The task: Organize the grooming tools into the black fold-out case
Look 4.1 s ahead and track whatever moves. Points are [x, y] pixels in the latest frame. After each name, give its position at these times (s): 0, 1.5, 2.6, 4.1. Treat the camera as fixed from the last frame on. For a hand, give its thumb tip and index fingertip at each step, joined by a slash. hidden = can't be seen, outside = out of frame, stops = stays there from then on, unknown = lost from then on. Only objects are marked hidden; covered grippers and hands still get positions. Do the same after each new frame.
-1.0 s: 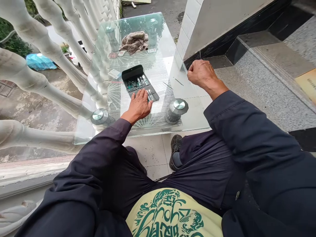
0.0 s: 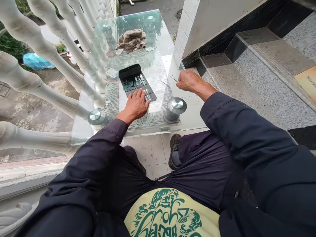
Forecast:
slim metal tool with small tip: hidden hidden [158, 96] [149, 75]
right hand: [179, 84]/[179, 82] [172, 85]/[173, 82] [155, 100]/[161, 93] [144, 84]/[151, 78]

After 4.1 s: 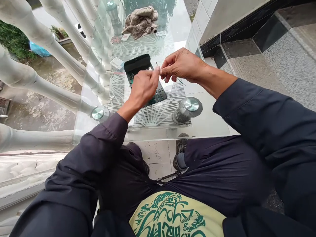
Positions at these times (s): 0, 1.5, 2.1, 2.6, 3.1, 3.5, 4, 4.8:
black fold-out manicure case: [143, 74] [143, 82] stops
slim metal tool with small tip: [159, 68] [159, 77] [158, 78] [164, 87] [164, 95] stops
right hand: [152, 80]/[161, 73] [151, 83]/[156, 79] [154, 82]/[159, 81] [159, 91]/[165, 91] [158, 98]/[167, 97] [158, 96]/[167, 95] [164, 94]/[164, 97] [168, 98]/[167, 101]

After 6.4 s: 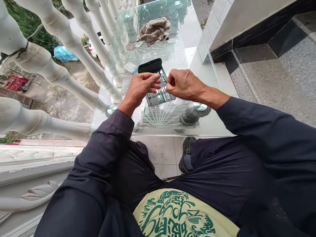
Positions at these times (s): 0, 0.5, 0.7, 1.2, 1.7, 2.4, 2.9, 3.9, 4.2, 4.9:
thin silver pick tool: [163, 82] [157, 85] [146, 82] [144, 84] [148, 91] [150, 93] [150, 96] [150, 99] stops
left hand: [163, 72]/[159, 79] [156, 75]/[151, 77] [147, 73]/[140, 73] [148, 79]/[141, 77] [152, 81]/[146, 78] [155, 81]/[147, 78] [158, 81]/[152, 78] unknown
right hand: [163, 86]/[164, 85] [155, 89]/[159, 89] [169, 78]/[174, 80] [177, 87]/[179, 90] [172, 96]/[170, 99] [171, 98]/[168, 98] [169, 101]/[165, 98] [161, 107]/[156, 109] [160, 106]/[158, 109] [160, 106]/[159, 105]

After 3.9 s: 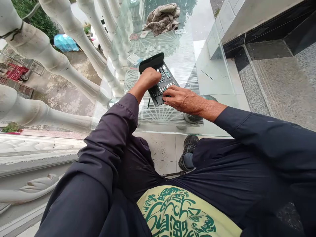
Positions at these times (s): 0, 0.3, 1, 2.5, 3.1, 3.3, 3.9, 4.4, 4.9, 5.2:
thin dark stick tool: [207, 75] [207, 75] [207, 75] [204, 69] [165, 77] [158, 77] [153, 82] [152, 84] [151, 86] [150, 88]
right hand: [165, 103]/[160, 105] [164, 102]/[162, 105] [164, 102]/[162, 101] [205, 74]/[207, 70] [158, 79]/[161, 79] [166, 80]/[170, 83] [183, 93]/[184, 96] [180, 95]/[182, 96] [177, 94]/[180, 94] [178, 90]/[178, 89]

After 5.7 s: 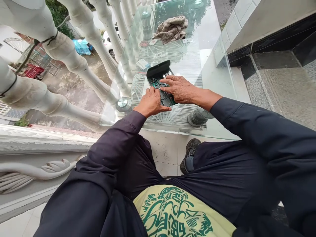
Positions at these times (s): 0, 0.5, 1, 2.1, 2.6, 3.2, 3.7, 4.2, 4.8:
green-handled manicure tool: [154, 103] [154, 103] [154, 103] [154, 103] [154, 103] [154, 103] [153, 100] [151, 96] [168, 92]
left hand: [169, 111]/[162, 94] [167, 109]/[160, 93] [168, 109]/[160, 93] [169, 108]/[160, 92] [169, 108]/[160, 93] [155, 97]/[148, 99] [147, 103]/[150, 99] [152, 101]/[149, 98] [166, 89]/[163, 91]
right hand: [165, 102]/[156, 91] [164, 102]/[153, 92] [164, 105]/[154, 93] [164, 102]/[156, 94] [164, 103]/[155, 96] [178, 88]/[169, 81] [183, 88]/[176, 87] [178, 85]/[173, 86] [162, 97]/[170, 98]

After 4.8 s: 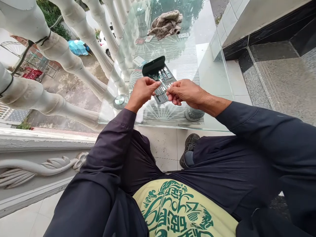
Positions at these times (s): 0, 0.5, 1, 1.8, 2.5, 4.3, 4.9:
green-handled manicure tool: [164, 88] [162, 102] [162, 100] [161, 98] [161, 97] hidden hidden
left hand: [162, 84]/[158, 87] [154, 97]/[160, 96] [156, 99]/[160, 97] [156, 100]/[160, 97] [156, 100]/[160, 99] [146, 66]/[144, 70] [146, 67]/[144, 69]
right hand: [158, 93]/[165, 93] [165, 107]/[167, 105] [165, 103]/[165, 101] unknown

